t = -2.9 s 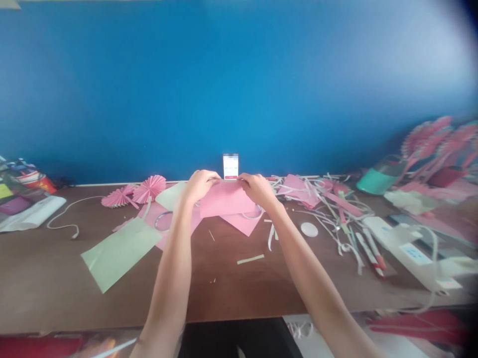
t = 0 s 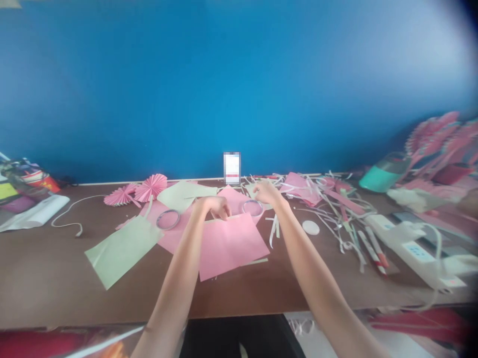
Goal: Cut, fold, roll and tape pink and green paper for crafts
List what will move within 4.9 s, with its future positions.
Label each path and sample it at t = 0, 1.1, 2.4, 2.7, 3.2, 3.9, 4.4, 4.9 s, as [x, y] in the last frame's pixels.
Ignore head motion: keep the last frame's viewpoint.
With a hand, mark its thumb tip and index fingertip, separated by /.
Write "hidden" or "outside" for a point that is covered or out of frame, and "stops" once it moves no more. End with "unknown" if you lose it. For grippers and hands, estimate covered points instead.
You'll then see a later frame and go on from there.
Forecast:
pink paper sheet: [230, 245] [227, 224] [228, 224] [227, 223] [227, 223] [226, 221] stops
light green paper strip: hidden hidden [249, 178] [254, 173] [238, 184] [236, 193] stops
left hand: [225, 222]/[229, 218] [226, 195]/[228, 197] [238, 193]/[240, 192] [236, 194]/[237, 189] [230, 206]/[227, 205] [234, 198]/[237, 196] [234, 195]/[236, 196] [235, 194]/[235, 196]
right hand: [259, 198]/[254, 193] [264, 200]/[261, 198] [243, 176]/[239, 179] [254, 169]/[249, 169] [245, 178]/[245, 185] [243, 195]/[243, 198] stops

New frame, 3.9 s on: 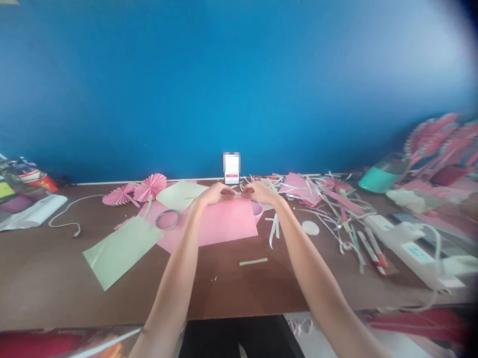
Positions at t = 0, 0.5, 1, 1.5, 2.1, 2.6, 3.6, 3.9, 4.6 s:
left hand: [234, 198]/[237, 196] [234, 195]/[235, 196] [234, 194]/[234, 196] [235, 195]/[233, 199] [234, 193]/[232, 196] [231, 194]/[230, 197] stops

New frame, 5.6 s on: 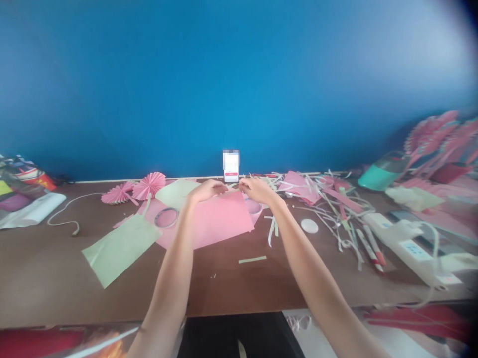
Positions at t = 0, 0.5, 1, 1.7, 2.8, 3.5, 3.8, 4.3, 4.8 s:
pink paper sheet: [221, 218] [222, 220] [222, 221] [223, 224] [219, 224] [223, 217] [232, 212] [238, 209] [244, 206]
left hand: [228, 190]/[228, 192] [231, 194]/[234, 191] [232, 193]/[235, 193] [235, 194]/[237, 196] [236, 194]/[238, 195] [235, 193]/[237, 181] [228, 195]/[229, 191] [220, 195]/[222, 191] [217, 197]/[223, 189]
right hand: [242, 186]/[241, 191] [240, 186]/[240, 191] [239, 190]/[241, 194] [237, 191]/[237, 194] [246, 184]/[241, 187] [236, 191]/[239, 195] [248, 186]/[250, 191] [260, 181]/[256, 184] [269, 180]/[262, 181]

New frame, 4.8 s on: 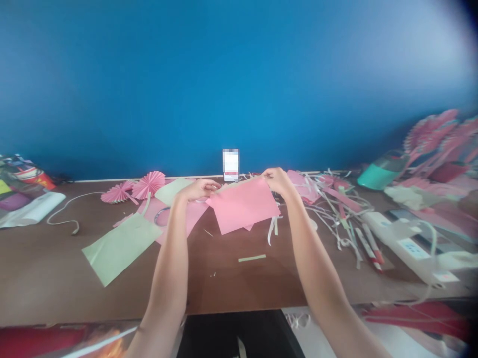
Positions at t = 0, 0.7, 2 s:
pink paper sheet: [243, 205] [244, 200] [228, 189]
light green paper strip: [238, 183] [233, 182] [211, 178]
left hand: [217, 196]/[222, 188] [223, 195]/[223, 196] [217, 183]/[213, 177]
right hand: [268, 179]/[261, 180] [263, 172]/[254, 173] [247, 182]/[246, 185]

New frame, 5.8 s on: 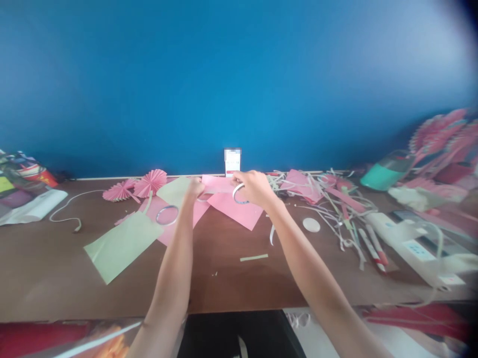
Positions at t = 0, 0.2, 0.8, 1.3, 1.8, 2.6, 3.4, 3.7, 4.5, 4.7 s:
pink paper sheet: [221, 185] [227, 184] [228, 194] [229, 204] [229, 204] [229, 204] [229, 204] [229, 204] [229, 204] hidden
thin roll of white tape: [242, 194] [263, 186] [266, 186] [254, 184] [243, 181] [234, 190] [236, 179] [239, 182] [248, 183] [248, 182]
right hand: [240, 183]/[237, 185] [261, 178]/[255, 177] [268, 183]/[263, 179] [252, 175]/[247, 179] [250, 174]/[243, 169] [239, 187]/[245, 179] [238, 178]/[243, 172] [237, 177]/[239, 180] [241, 177]/[242, 184] [242, 175]/[243, 182]

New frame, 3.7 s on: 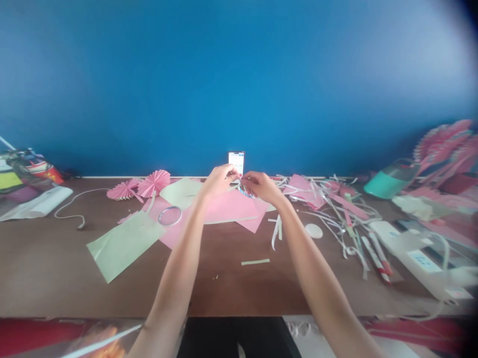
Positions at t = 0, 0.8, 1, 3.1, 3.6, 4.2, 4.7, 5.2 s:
pink paper sheet: [233, 207] [233, 207] hidden [241, 212] [234, 209] [234, 198] [245, 206] hidden
light green paper strip: [232, 221] [232, 221] hidden [240, 233] [236, 227] [239, 217] [246, 225] hidden
thin roll of white tape: [243, 185] [252, 186] [252, 186] [280, 181] [252, 186] [251, 180] [251, 175] [241, 191]
right hand: [242, 180]/[242, 184] [245, 181]/[246, 188] [246, 178]/[246, 185] [273, 173]/[270, 176] [245, 179]/[242, 184] [253, 171]/[244, 176] [249, 170]/[240, 169] [238, 187]/[230, 191]

